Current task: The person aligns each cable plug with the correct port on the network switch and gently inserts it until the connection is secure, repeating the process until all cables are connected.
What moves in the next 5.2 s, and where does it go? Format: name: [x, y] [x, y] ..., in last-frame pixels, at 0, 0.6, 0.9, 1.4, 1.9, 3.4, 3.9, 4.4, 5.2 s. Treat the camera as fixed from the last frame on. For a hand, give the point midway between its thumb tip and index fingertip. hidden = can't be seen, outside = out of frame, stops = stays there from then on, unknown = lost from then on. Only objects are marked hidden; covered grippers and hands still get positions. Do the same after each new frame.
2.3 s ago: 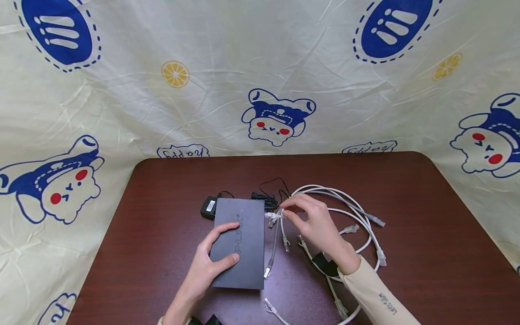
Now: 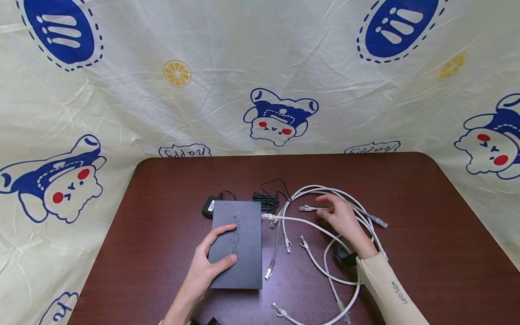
white ethernet cable: [354, 283] [357, 284] [357, 284] [357, 285] [363, 287] hidden hidden [361, 310] [356, 288]
right hand: [326, 204] [325, 208] [324, 209] [323, 213] [324, 207] [317, 201] [309, 205] [301, 212] [290, 219]

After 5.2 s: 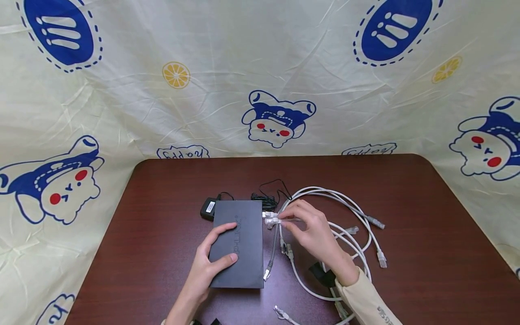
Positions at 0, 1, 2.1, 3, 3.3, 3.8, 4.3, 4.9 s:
right hand: [288, 220] [285, 221] [283, 223] [282, 223] [282, 224] [283, 225] [295, 221] [322, 219]

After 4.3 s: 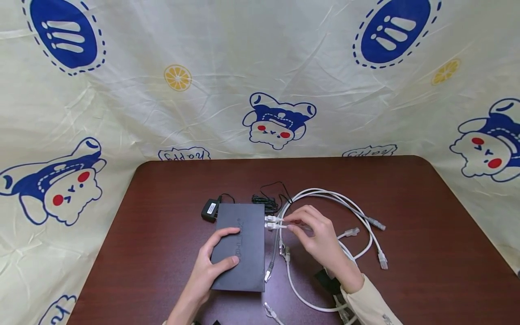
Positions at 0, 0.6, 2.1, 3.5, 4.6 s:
short light gray ethernet cable: [327, 271] [327, 271] [327, 271] [326, 266] [318, 225]
right hand: [295, 222] [322, 220] [352, 232] [351, 222] [347, 189]

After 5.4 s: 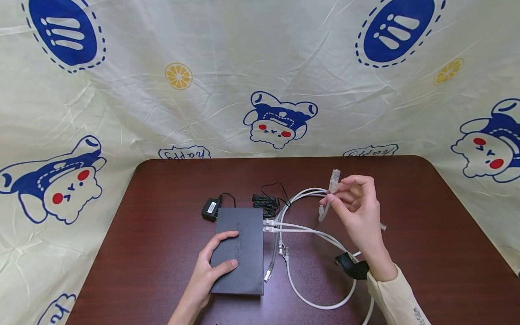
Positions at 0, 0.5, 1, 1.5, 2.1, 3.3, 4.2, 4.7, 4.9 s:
short light gray ethernet cable: [322, 217] [330, 215] [346, 217] [359, 211] [356, 216] [333, 225] [327, 225] stops
right hand: [342, 188] [333, 192] [324, 199] [318, 204] [308, 216] [291, 233] [287, 234] stops

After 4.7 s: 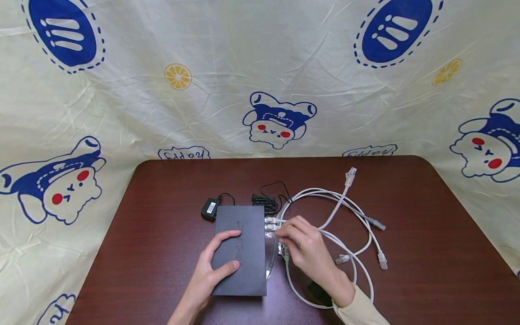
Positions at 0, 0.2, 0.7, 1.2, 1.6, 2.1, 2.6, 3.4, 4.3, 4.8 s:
short light gray ethernet cable: [325, 225] [324, 225] [323, 226] [323, 225] [313, 224] stops
right hand: [286, 234] [285, 235] [284, 235] [285, 235] [295, 224] [315, 214] [340, 204] [350, 207] [355, 209] [356, 209]

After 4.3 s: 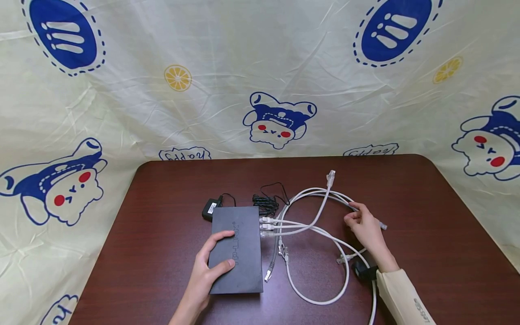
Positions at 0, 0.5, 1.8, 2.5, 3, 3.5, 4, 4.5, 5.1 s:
dark gray ethernet cable: [309, 194] [309, 194] [308, 200] [309, 199] [314, 190] [325, 183] [334, 177] [347, 159] [391, 134]
right hand: [356, 209] [357, 209] [359, 209] [356, 210] [365, 205] [364, 208] [356, 206] [370, 202] [388, 203]

